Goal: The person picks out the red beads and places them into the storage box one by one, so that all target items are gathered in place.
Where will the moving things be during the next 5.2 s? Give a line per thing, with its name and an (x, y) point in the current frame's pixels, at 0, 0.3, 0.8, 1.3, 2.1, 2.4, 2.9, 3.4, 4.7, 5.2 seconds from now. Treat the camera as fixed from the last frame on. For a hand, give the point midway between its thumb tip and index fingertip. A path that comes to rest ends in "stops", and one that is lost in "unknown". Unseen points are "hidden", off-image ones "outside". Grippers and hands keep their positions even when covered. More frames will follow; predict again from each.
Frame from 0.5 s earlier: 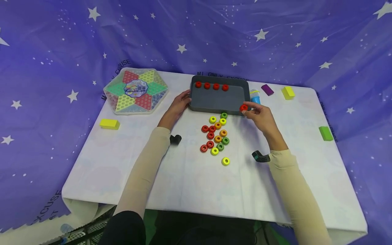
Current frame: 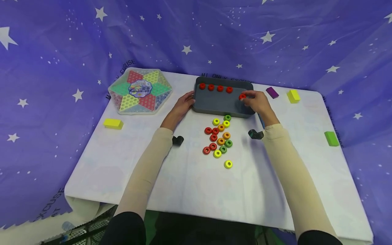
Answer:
right hand: (245, 96) (242, 93) (241, 90) (240, 91) (242, 88) (241, 89) (231, 100) (216, 118) (208, 129) (203, 128)

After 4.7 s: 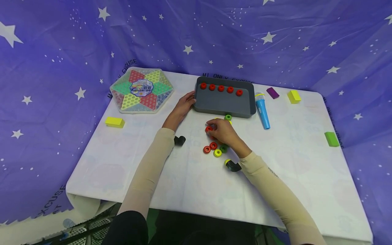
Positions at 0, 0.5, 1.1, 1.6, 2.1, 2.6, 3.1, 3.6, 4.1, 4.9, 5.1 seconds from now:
red ring bead: (208, 129) (204, 127) (195, 130) (193, 129) (195, 128) (214, 112) (222, 91) (212, 89) (206, 88) (203, 91) (203, 91)
right hand: (208, 128) (204, 127) (195, 130) (193, 131) (195, 129) (215, 112) (224, 91) (215, 88) (209, 88) stops

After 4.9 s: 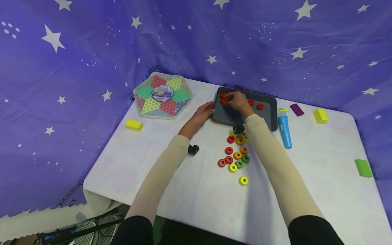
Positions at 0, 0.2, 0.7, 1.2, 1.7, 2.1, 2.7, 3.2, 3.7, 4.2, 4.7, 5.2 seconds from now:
red ring bead: (231, 140) (231, 140) (231, 140) (231, 140) (231, 140) (231, 138) (227, 140) (230, 137) (236, 131) (238, 111) (231, 102) (225, 106)
right hand: (226, 101) (228, 100) (236, 99) (241, 115) (236, 137) (231, 138) (226, 141) (229, 139) (235, 132) (237, 111) (230, 101) (225, 105)

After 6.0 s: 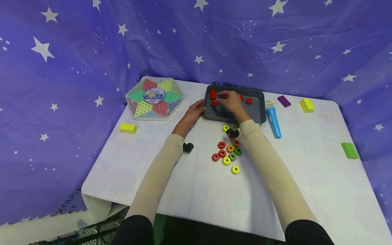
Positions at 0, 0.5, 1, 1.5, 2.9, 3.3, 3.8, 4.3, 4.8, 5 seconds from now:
red ring bead: (222, 145) (222, 145) (222, 145) (222, 145) (223, 139) (229, 126) (229, 110) (227, 100) (222, 100) (221, 101)
right hand: (219, 96) (228, 97) (231, 123) (226, 141) (224, 138) (229, 125) (229, 108) (227, 99) (223, 99) (222, 99)

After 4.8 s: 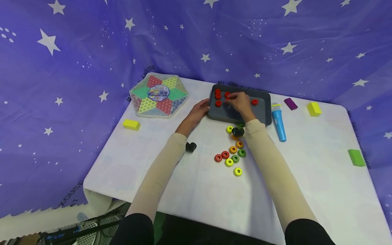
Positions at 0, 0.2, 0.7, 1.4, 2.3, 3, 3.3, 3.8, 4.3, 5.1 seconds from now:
red ring bead: (218, 158) (218, 158) (218, 158) (218, 158) (218, 158) (218, 158) (219, 157) (219, 157) (220, 156) (235, 129)
right hand: (228, 99) (228, 99) (228, 98) (233, 98) (227, 128) (218, 154) (217, 157) (218, 159) (218, 159) (234, 129)

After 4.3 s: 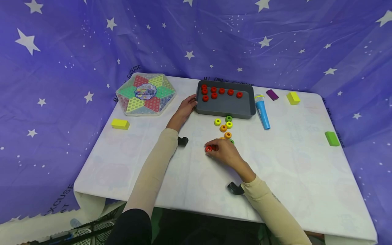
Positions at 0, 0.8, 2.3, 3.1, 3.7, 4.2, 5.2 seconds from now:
red ring bead: (209, 148) (221, 121) (224, 96) stops
right hand: (207, 150) (220, 121) (225, 95) (225, 96) (226, 93) (224, 105) (215, 140)

